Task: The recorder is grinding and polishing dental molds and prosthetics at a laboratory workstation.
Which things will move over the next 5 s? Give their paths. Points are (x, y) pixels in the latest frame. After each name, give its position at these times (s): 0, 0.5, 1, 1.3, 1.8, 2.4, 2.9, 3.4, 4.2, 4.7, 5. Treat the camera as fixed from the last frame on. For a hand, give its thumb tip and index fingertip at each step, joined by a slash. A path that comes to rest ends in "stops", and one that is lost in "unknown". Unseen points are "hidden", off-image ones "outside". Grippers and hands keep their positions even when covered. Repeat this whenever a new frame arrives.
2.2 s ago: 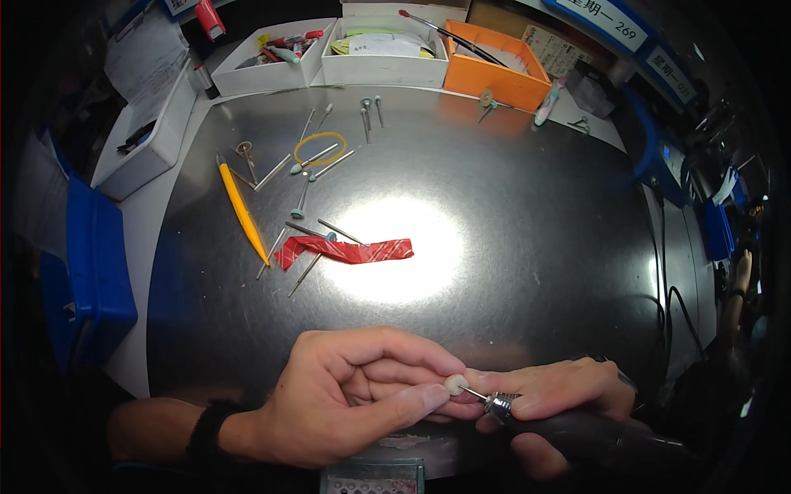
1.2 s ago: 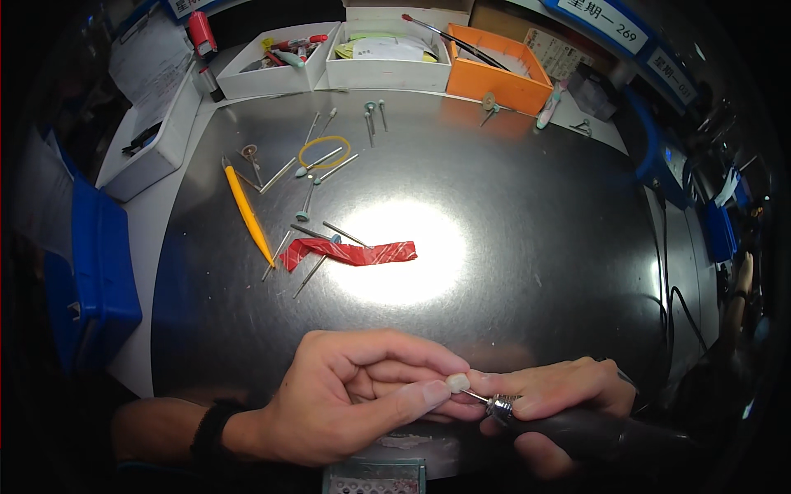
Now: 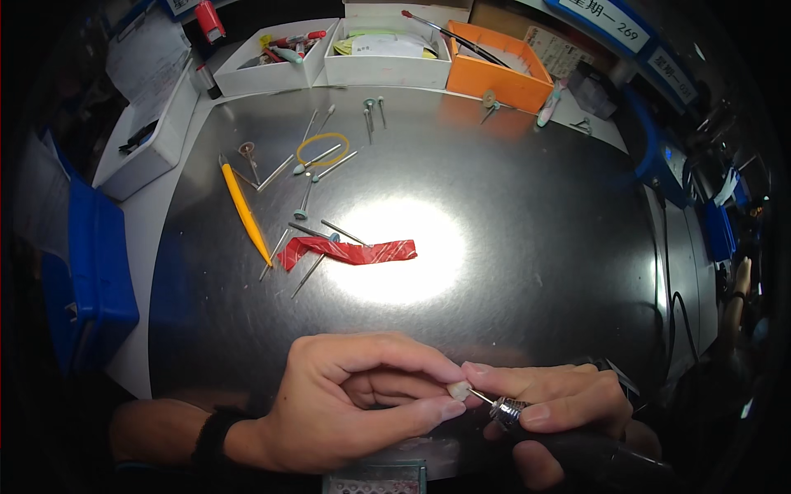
black rotary handpiece: (581, 450) (582, 441) (584, 439) (589, 437) (589, 440) (601, 420) (603, 423) (593, 425) (607, 430) (595, 429) (596, 431)
right hand: (516, 445)/(530, 418) (519, 450)/(540, 396) (518, 446)/(537, 401) (517, 453)/(540, 402) (525, 444)/(538, 403) (539, 435)/(540, 393) (551, 434)/(550, 389) (529, 431)/(533, 394) (542, 437)/(549, 394) (523, 442)/(531, 396) (526, 442)/(533, 400)

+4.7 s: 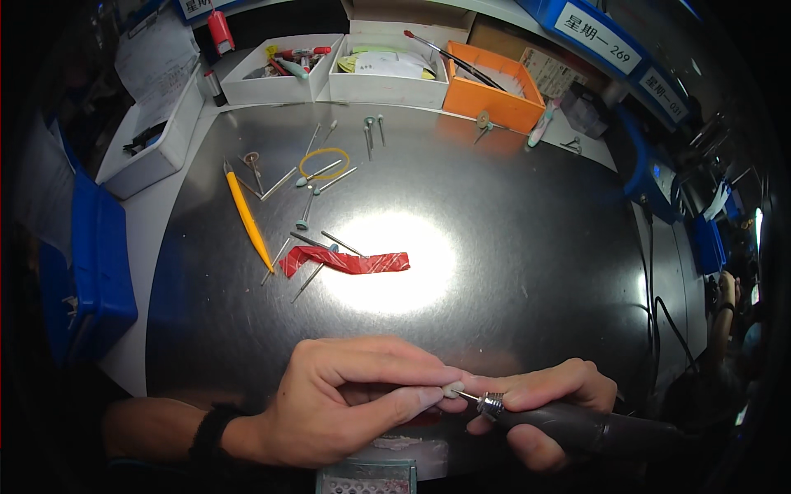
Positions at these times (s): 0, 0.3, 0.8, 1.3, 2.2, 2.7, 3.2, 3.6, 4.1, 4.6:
right hand: (509, 440)/(515, 396) (511, 439)/(517, 400) (514, 440)/(516, 403) (517, 444)/(522, 405) (512, 433)/(512, 401) (513, 434)/(514, 398) (518, 448)/(533, 406) (507, 442)/(526, 398) (504, 441)/(524, 395) (494, 449)/(509, 405)

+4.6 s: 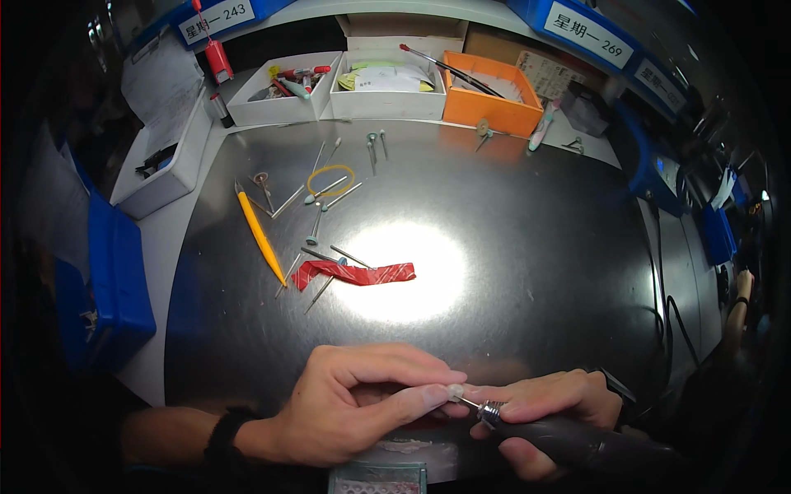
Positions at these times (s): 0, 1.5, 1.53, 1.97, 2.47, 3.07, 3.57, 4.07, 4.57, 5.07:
black rotary handpiece: (575, 442) hidden hidden hidden hidden hidden (616, 321) stops
blue tray with DD work order sheet: (105, 278) (105, 278) (105, 278) (121, 281) (110, 280) (94, 302) (238, 375) (317, 364) (321, 359) (316, 343)
left hand: (434, 397)/(462, 382) (74, 335)/(67, 317) (69, 324)/(63, 306) (82, 323)/(76, 312) (72, 323)/(66, 315) (58, 348)/(52, 344) (134, 412)/(117, 393) (230, 413)/(210, 405) (235, 388)/(225, 376) (241, 383)/(232, 368)
right hand: (498, 451)/(511, 407) (649, 287)/(659, 251) (655, 286)/(667, 251) (649, 265)/(652, 257) (638, 266)/(648, 234) (593, 303)/(589, 228) (375, 491)/(304, 465) (386, 459)/(370, 444) (399, 450)/(382, 441) (397, 440)/(376, 439)

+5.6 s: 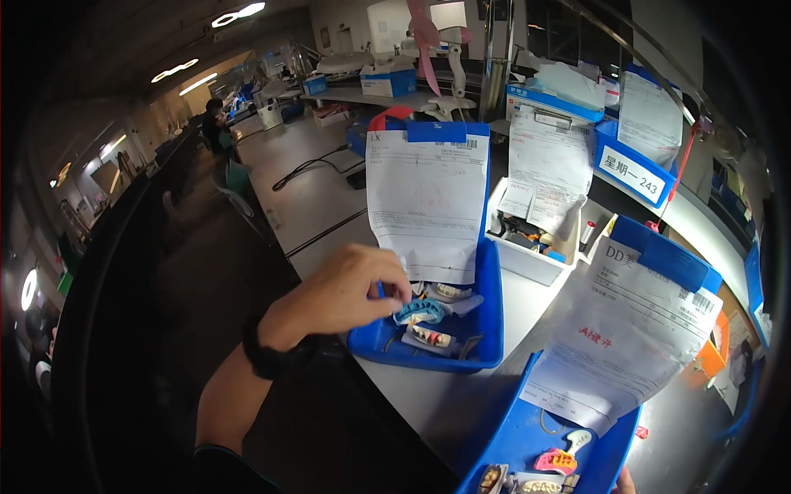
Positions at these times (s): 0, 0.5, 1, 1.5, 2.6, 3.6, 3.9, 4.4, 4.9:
blue tray with DD work order sheet: (554, 438) (551, 447) (545, 448) (540, 449) (530, 452) (532, 454) (540, 447) (448, 282) (404, 284)
left hand: (394, 304)/(401, 298) (427, 332)/(447, 317) (436, 343)/(431, 331) (424, 346)/(430, 326) (546, 487)/(565, 481) outside outside (368, 376)/(363, 368) (378, 357)/(374, 351)
right hand: outside outside outside outside outside (567, 483)/(571, 485) (580, 491)/(577, 487) unknown

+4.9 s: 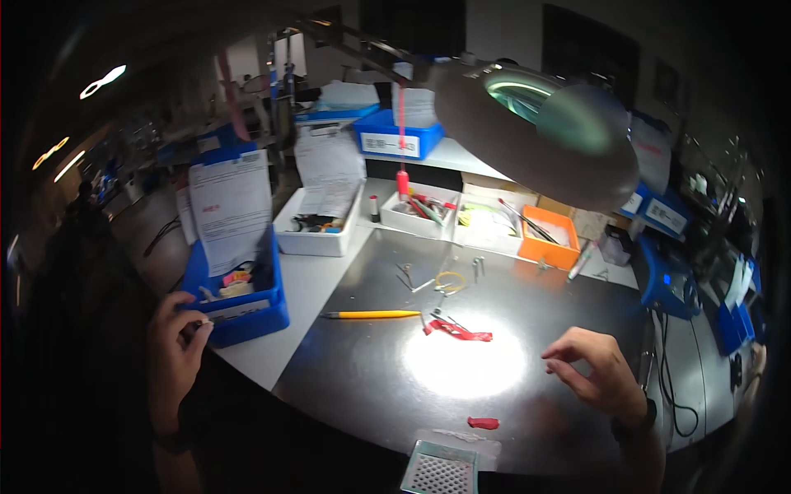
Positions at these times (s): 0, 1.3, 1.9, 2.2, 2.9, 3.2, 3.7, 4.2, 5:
left hand: (213, 324)/(209, 320) (495, 379)/(502, 377) (497, 388)/(503, 385) (497, 397)/(502, 388) (502, 406)/(509, 386) (503, 403)/(510, 384) (497, 407)/(500, 387) (502, 392)/(511, 372) (497, 391)/(509, 373)
right hand: (552, 365)/(551, 358) (521, 390)/(520, 374) (522, 399)/(519, 383) (522, 401)/(522, 387) (524, 397)/(523, 387) (517, 406)/(521, 382) (511, 407)/(517, 379) (515, 396)/(524, 375) (513, 394)/(525, 373)

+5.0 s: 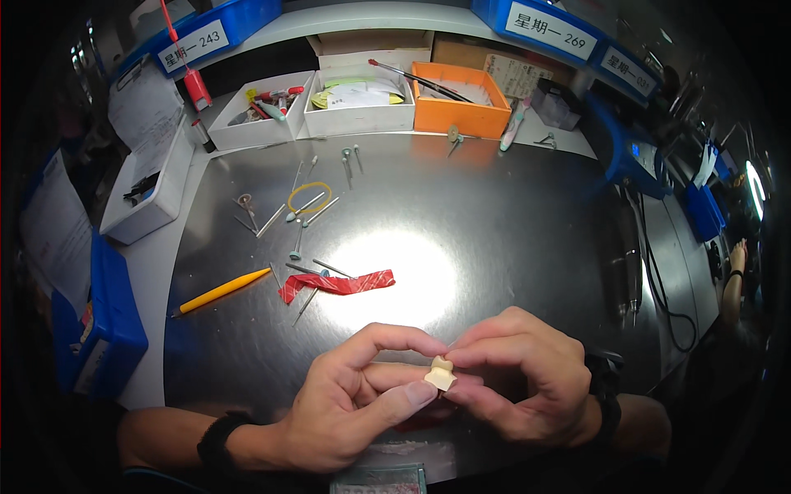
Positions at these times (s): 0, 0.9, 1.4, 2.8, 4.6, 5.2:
black rotary handpiece: (627, 264) (627, 264) (627, 264) hidden (522, 256) (510, 269)
yellow craft knife: (222, 290) (222, 290) (222, 290) (222, 290) (219, 304) (506, 233)
beige tooth die with crown: (440, 374) (399, 369) (412, 354) (434, 364) (441, 334) hidden
left hand: (418, 392)/(432, 345) (387, 377)/(405, 350) (395, 359)/(406, 343) (426, 373)/(432, 349) (215, 310)/(210, 294) (433, 388)/(481, 366)
right hand: (448, 388)/(460, 356) (438, 387)/(439, 355) (517, 316)/(514, 287) (623, 243)/(619, 224) (523, 285)/(524, 259) (548, 282)/(541, 266)

